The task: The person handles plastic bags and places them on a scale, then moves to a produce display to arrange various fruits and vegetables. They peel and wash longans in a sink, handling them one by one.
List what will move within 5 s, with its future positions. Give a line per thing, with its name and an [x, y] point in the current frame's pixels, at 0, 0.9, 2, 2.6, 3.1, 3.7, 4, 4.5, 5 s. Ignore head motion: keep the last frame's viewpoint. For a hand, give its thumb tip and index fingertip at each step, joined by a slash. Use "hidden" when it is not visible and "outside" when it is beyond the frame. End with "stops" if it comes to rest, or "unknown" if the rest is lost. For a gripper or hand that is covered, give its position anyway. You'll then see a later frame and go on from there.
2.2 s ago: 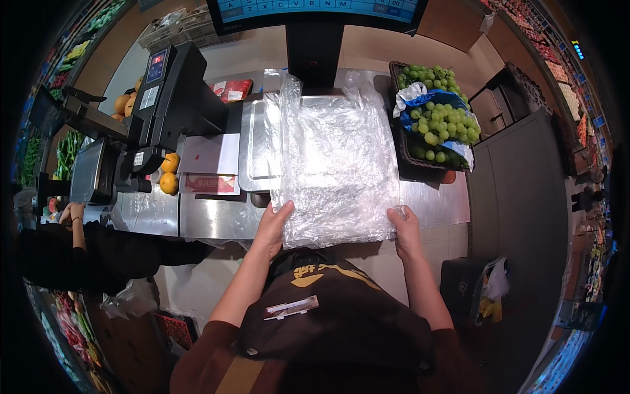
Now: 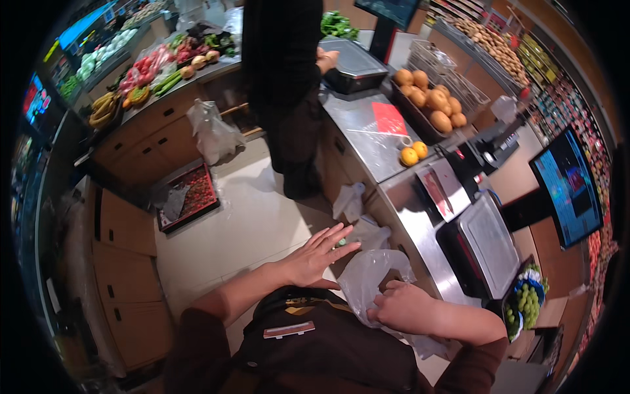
flattened clear plastic bag: [376, 286] [173, 146] [184, 47] [211, 20] [241, 28] [218, 10] stops
loose translucent plastic bag: hidden [245, 24] [245, 24] outside outside [239, 4] [224, 15] [214, 36] [201, 41]
left hand: [336, 286]/[359, 243] [150, 161]/[168, 135] [169, 56]/[172, 56] [198, 18]/[200, 20] [230, 20]/[232, 23] [217, 8]/[222, 14] [213, 10]/[212, 9] [203, 29]/[206, 33] [182, 35]/[191, 35]
right hand: [386, 316]/[375, 316] [192, 141]/[188, 150] [244, 21]/[246, 14] outside outside outside [234, 10]/[233, 12] [226, 26]/[228, 28] [214, 20]/[220, 17]

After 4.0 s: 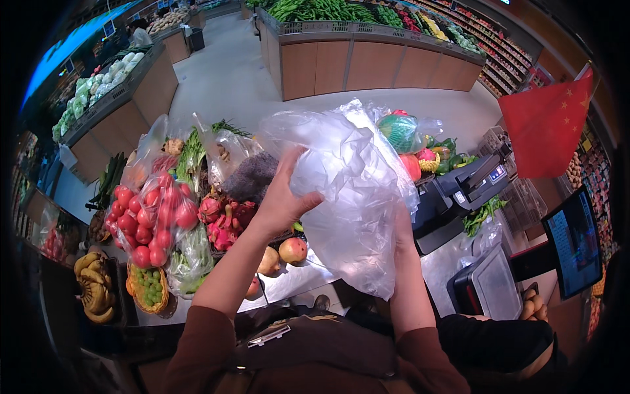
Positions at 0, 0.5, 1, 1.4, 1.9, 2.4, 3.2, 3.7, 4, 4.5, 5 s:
loose translucent plastic bag: [345, 192] [322, 262] [285, 269] [239, 287] [243, 307] [238, 314] [228, 308] [275, 260] [306, 250] [291, 273] [296, 282]
left hand: [326, 199]/[301, 149] [298, 263]/[303, 267] [223, 239]/[247, 236] [200, 262]/[210, 247] [138, 332]/[181, 305] [138, 319]/[140, 320] [140, 325]/[134, 305] [216, 316]/[227, 277] [249, 297]/[254, 298] [244, 295]/[247, 295] [206, 343]/[215, 323]
right hand: [380, 196]/[371, 191] [365, 263]/[367, 264] [355, 287]/[367, 261] [272, 288]/[269, 273] [306, 316]/[307, 320] [327, 316]/[316, 315] [307, 303]/[305, 293] [325, 198]/[322, 186] [400, 197]/[386, 171] [350, 261]/[349, 236] [378, 250]/[374, 239]

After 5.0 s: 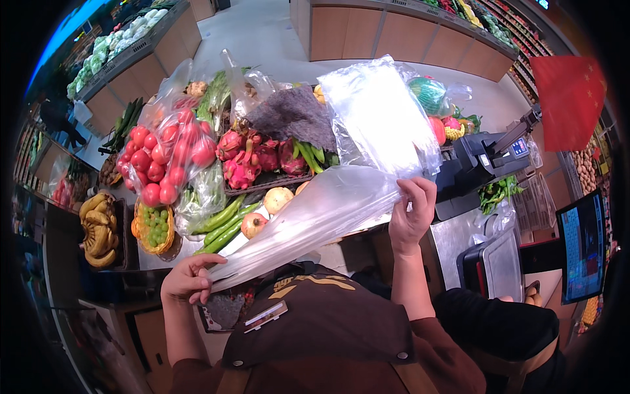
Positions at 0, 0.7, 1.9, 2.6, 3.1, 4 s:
loose translucent plastic bag: [315, 219] [316, 179] [292, 130] [332, 103] [380, 123] [383, 114]
left hand: [207, 279]/[221, 259] [255, 172]/[270, 153] [227, 94]/[244, 95] [242, 62]/[254, 65] [320, 72]/[321, 75] [100, 388]/outside
right hand: [405, 194]/[403, 179] [370, 118]/[407, 73] [357, 88]/[358, 87] [394, 20]/[399, 37] [371, 84]/[367, 66] [248, 114]/[236, 77]

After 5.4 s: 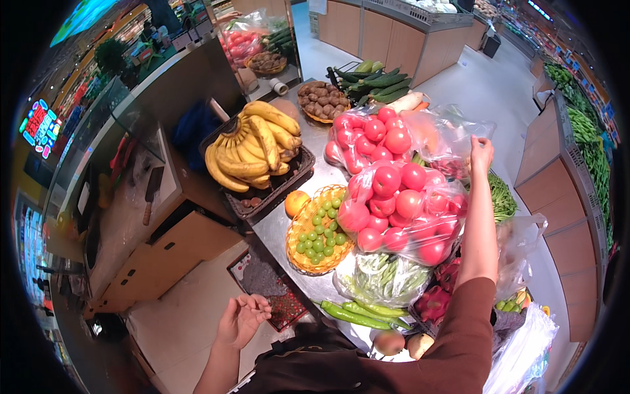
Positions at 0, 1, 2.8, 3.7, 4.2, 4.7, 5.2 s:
clear bag of carrots: [443, 133] [465, 104] outside [294, 389] [307, 385] [291, 390] [271, 393]
left hand: [229, 298]/[252, 309] [260, 287]/[274, 289] [240, 343]/[244, 348] [247, 362]/[248, 352] [250, 334]/[253, 339] outside/[254, 382] outside/[227, 385]
right hand: [473, 139]/[482, 141] [520, 27]/[513, 13] outside outside outside outside/[383, 392] outside/[371, 393]

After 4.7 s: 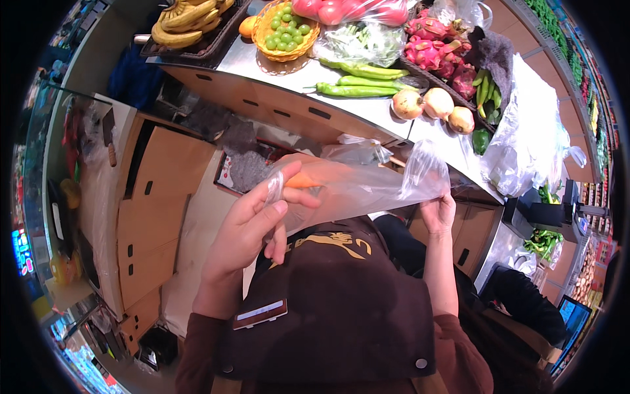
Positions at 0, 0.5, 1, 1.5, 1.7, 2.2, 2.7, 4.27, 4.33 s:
clear bag of carrots: [345, 187] [322, 187] [326, 202] [302, 197] [290, 178] [317, 10] outside outside outside
left hand: [279, 201]/[292, 168] [245, 230]/[255, 178] [259, 245]/[267, 188] [223, 203]/[235, 169] [204, 172]/[219, 156] [217, 72]/[243, 80] unknown
right hand: [442, 188]/[438, 171] [435, 166]/[430, 155] [279, 190]/[272, 178] [329, 207]/[326, 186] [363, 198]/[357, 169] [261, 121]/[227, 85] outside outside outside

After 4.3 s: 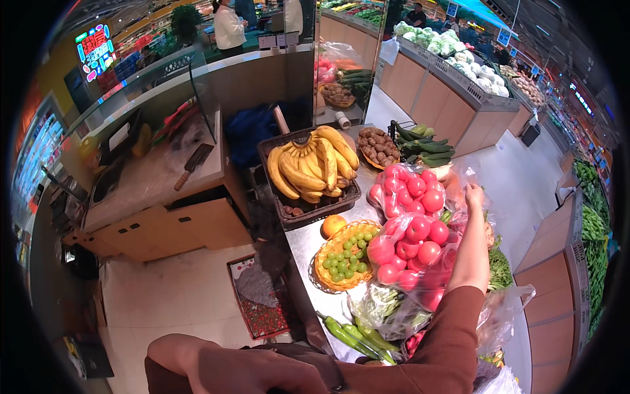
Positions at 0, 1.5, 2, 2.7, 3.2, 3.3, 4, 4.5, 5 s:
cleaver with wooden handle: [195, 163] [195, 163] [195, 163] [195, 163] [195, 163] [195, 163] [195, 163] [191, 172] [208, 158]
clear plastic film sheet: [153, 182] [153, 182] [153, 182] [153, 182] [153, 182] [153, 182] [157, 194] [176, 195] [169, 194]
left hand: outside [120, 357]/[123, 351] [137, 382]/[134, 376] [104, 310]/[103, 303] [96, 310]/[97, 306] [92, 297]/[93, 293] [135, 210]/[132, 189] [177, 181]/[178, 169] [141, 188]/[141, 187]
right hand: [466, 183]/[467, 185] [323, 265]/[321, 260] [174, 333]/[176, 331] [179, 255]/[181, 253] [153, 207]/[153, 207] [144, 208]/[145, 209] [169, 188]/[175, 182] [178, 201]/[192, 191] [197, 176]/[201, 166]

